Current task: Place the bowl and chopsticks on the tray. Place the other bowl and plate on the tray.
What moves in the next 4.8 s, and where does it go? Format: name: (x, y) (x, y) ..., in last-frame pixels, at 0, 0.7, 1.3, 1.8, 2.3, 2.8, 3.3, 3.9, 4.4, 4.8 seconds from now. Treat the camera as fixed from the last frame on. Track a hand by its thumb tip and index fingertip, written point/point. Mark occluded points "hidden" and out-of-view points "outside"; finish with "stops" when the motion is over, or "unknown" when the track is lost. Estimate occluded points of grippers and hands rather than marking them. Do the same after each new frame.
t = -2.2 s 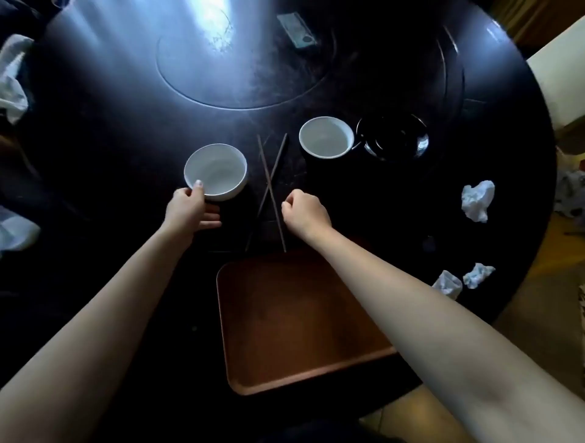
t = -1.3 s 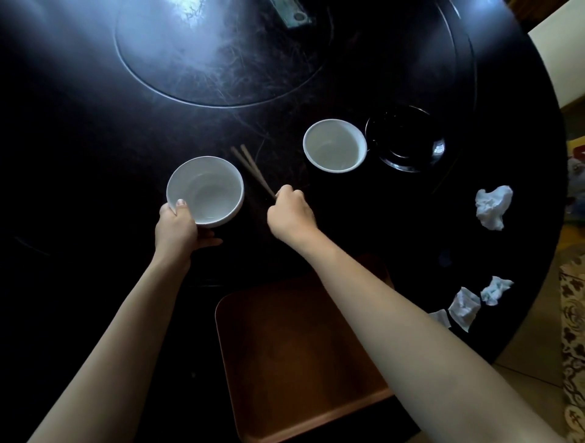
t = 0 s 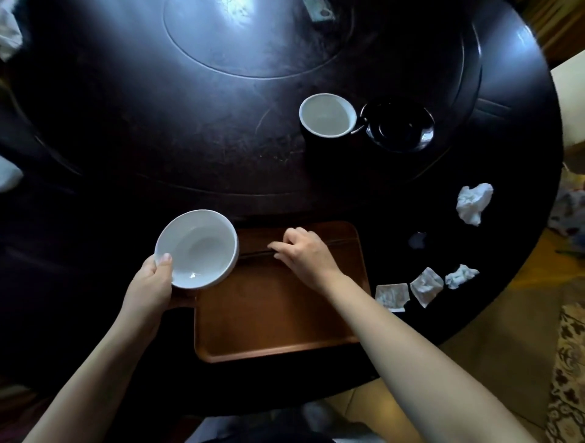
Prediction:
white bowl: (197, 249) (229, 293) (240, 263) stops
pair of dark chopsticks: (269, 252) (288, 237) (288, 237) (288, 237) (288, 237) (288, 237) (288, 237) hidden hidden hidden
black cup with white interior: (327, 121) (327, 121) (327, 121) (327, 121) (327, 121) (326, 120) (311, 133) (287, 174) (293, 254) (312, 260)
black saucer: (398, 125) (398, 125) (398, 125) (398, 125) (398, 125) (397, 123) (394, 138) (344, 262) (324, 281) (324, 285)
left hand: (166, 250)/(174, 251) (198, 293)/(202, 289) (217, 271)/(221, 262) (212, 264)/(193, 248) (311, 141)/(298, 147) (313, 129)/(313, 134) (295, 150)/(299, 145) (266, 195)/(273, 190) (269, 260)/(278, 261) (292, 264)/(293, 263)
right hand: (280, 263)/(274, 251) (322, 247)/(321, 238) (329, 258)/(329, 244) (339, 267)/(336, 253) (387, 189)/(381, 194) (413, 151)/(410, 155) (412, 168)/(416, 165) (375, 279)/(382, 279) (348, 289)/(350, 287) (349, 282)/(345, 282)

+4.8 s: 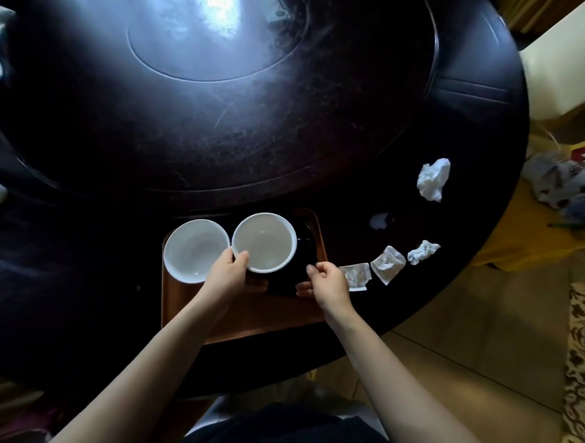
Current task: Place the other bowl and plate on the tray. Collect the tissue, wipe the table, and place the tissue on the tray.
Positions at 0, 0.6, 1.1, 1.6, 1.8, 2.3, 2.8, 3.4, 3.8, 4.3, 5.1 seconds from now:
large crumpled white tissue: (433, 179) (433, 179) (433, 179) (433, 179) (433, 179) (433, 179) (424, 182) (361, 257) (290, 305) (250, 312) (257, 303)
small crumpled white tissue: (423, 252) (423, 252) (435, 248) hidden hidden hidden hidden hidden hidden hidden (222, 318)
flat white paper packet: (356, 277) (356, 277) (363, 277) (373, 265) (375, 245) (385, 227) (357, 224) (331, 254) (242, 299) (213, 296) (203, 302)
creased white paper packet: (388, 265) (386, 264) (393, 262) (409, 258) (403, 257) (387, 245) (360, 242) (336, 277) (247, 323) (217, 316) (205, 315)
left hand: (247, 250)/(251, 250) (252, 245)/(258, 251) (359, 274)/(358, 252) (366, 258)/(365, 260) (377, 244)/(382, 245) (394, 238)/(398, 241) (367, 233)/(371, 235) (339, 268)/(349, 266) (248, 312)/(254, 304) (213, 303)/(216, 301) (195, 302)/(195, 310)
right hand: (309, 266)/(308, 267) (395, 261)/(398, 250) (400, 259)/(407, 258) (419, 249)/(421, 251) (410, 251)/(412, 250) (422, 220)/(420, 210) (427, 185)/(424, 176) (356, 263)/(352, 249) (285, 308)/(283, 292) (252, 324)/(258, 312) (221, 316)/(224, 308)

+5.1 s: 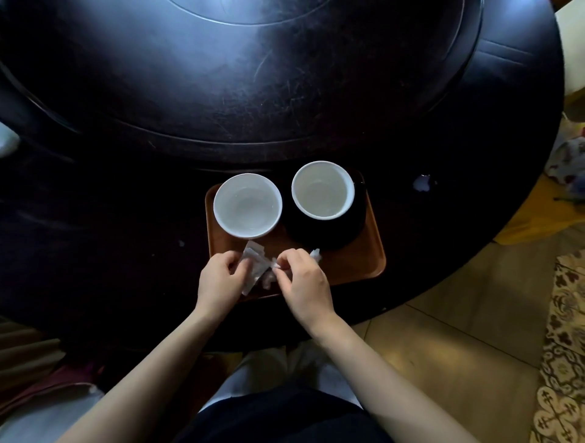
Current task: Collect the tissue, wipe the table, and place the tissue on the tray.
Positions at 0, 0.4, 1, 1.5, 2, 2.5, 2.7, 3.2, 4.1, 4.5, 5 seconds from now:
large crumpled white tissue: (311, 258) (295, 269) (328, 254) (396, 236) (457, 173) (427, 168) (405, 182) (423, 207) (429, 194) (431, 181) (395, 196)
left hand: (247, 257)/(247, 265) (243, 277)/(235, 259) (326, 250)/(329, 233) (393, 229)/(395, 223) (420, 211)/(410, 193) (424, 230)/(387, 213) stops
right hand: (276, 271)/(278, 263) (302, 284)/(304, 261) (335, 260)/(333, 251) (399, 238)/(398, 222) (466, 174)/(468, 161) (432, 176)/(437, 163) (418, 184)/(415, 172) (442, 205)/(425, 202) (447, 180)/(445, 175) (445, 182)/(439, 176) (414, 193)/(403, 189)

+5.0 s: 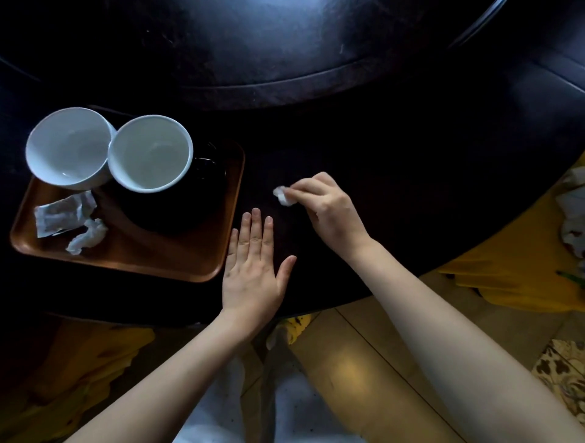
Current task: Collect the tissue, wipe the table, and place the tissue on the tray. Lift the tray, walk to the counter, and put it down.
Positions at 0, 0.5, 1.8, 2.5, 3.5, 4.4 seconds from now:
black cup with white interior: (151, 159) (151, 159) (151, 159) (151, 159) (151, 159) (165, 158)
brown tray: (133, 202) (133, 202) (133, 202) (133, 202) (137, 201) (143, 208)
large crumpled white tissue: (284, 195) (316, 262) (290, 298) (159, 244) (162, 248) (165, 254)
left hand: (292, 253)/(263, 215) (291, 275)/(266, 237) (280, 288)/(272, 239) (40, 221)/(56, 210) (44, 160)/(45, 164) (43, 158)/(53, 162)
right hand: (297, 197)/(288, 188) (331, 262)/(325, 251) (295, 315)/(293, 298) (158, 256)/(145, 245) (228, 207)/(247, 205) (243, 196)/(249, 212)

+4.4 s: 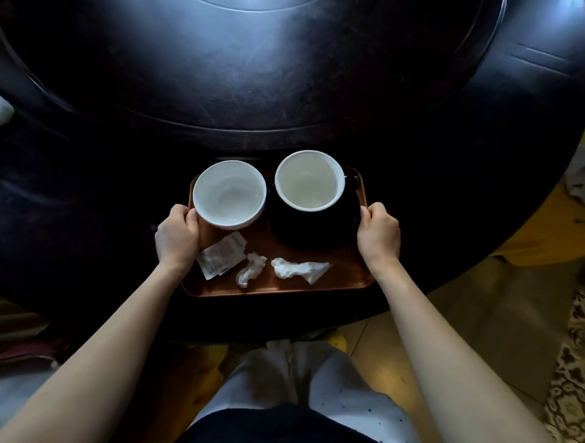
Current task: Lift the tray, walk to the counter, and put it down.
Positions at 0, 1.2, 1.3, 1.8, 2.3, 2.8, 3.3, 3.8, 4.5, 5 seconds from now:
white bowl: (229, 195) (229, 196) (229, 197) (229, 196) (250, 183) (362, 153) outside outside hidden hidden
black cup with white interior: (310, 185) (314, 190) (315, 192) (313, 198) (342, 192) (469, 185) outside outside hidden hidden
black saucer: (314, 217) (317, 221) (317, 224) (314, 227) (340, 224) (448, 224) outside outside outside hidden
brown tray: (278, 234) (283, 230) (282, 230) (279, 231) (301, 226) (393, 217) outside outside outside hidden
large crumpled white tissue: (301, 269) (305, 270) (305, 272) (300, 272) (322, 270) (406, 271) outside outside outside outside
small crumpled white tissue: (251, 269) (257, 272) (256, 273) (253, 272) (272, 268) (359, 256) outside outside outside outside
flat white paper packet: (222, 253) (226, 256) (226, 257) (223, 255) (241, 248) (330, 225) (584, 259) outside outside hidden
left hand: (190, 209)/(188, 213) (190, 210)/(193, 211) (190, 209)/(192, 209) (189, 208)/(190, 209) (207, 195)/(208, 200) (301, 152)/(297, 157) (536, 154)/(512, 162) outside outside unknown
right hand: (366, 204)/(368, 217) (371, 201)/(371, 184) (371, 204)/(370, 185) (351, 213)/(354, 187) (394, 204)/(384, 187) (512, 214)/(515, 192) outside outside unknown

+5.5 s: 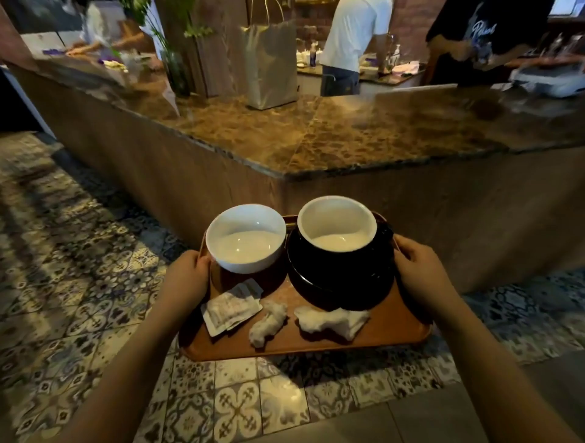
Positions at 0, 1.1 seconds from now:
white bowl: (246, 238) (297, 119)
black cup with white interior: (336, 232) (341, 115)
black saucer: (340, 271) (344, 133)
brown tray: (301, 288) (325, 142)
large crumpled white tissue: (332, 322) (340, 155)
small crumpled white tissue: (268, 324) (310, 156)
flat white paper packet: (232, 305) (292, 148)
left hand: (205, 251)/(209, 264) (275, 127)/(274, 138)
right hand: (386, 237)/(371, 242) (368, 119)/(364, 125)

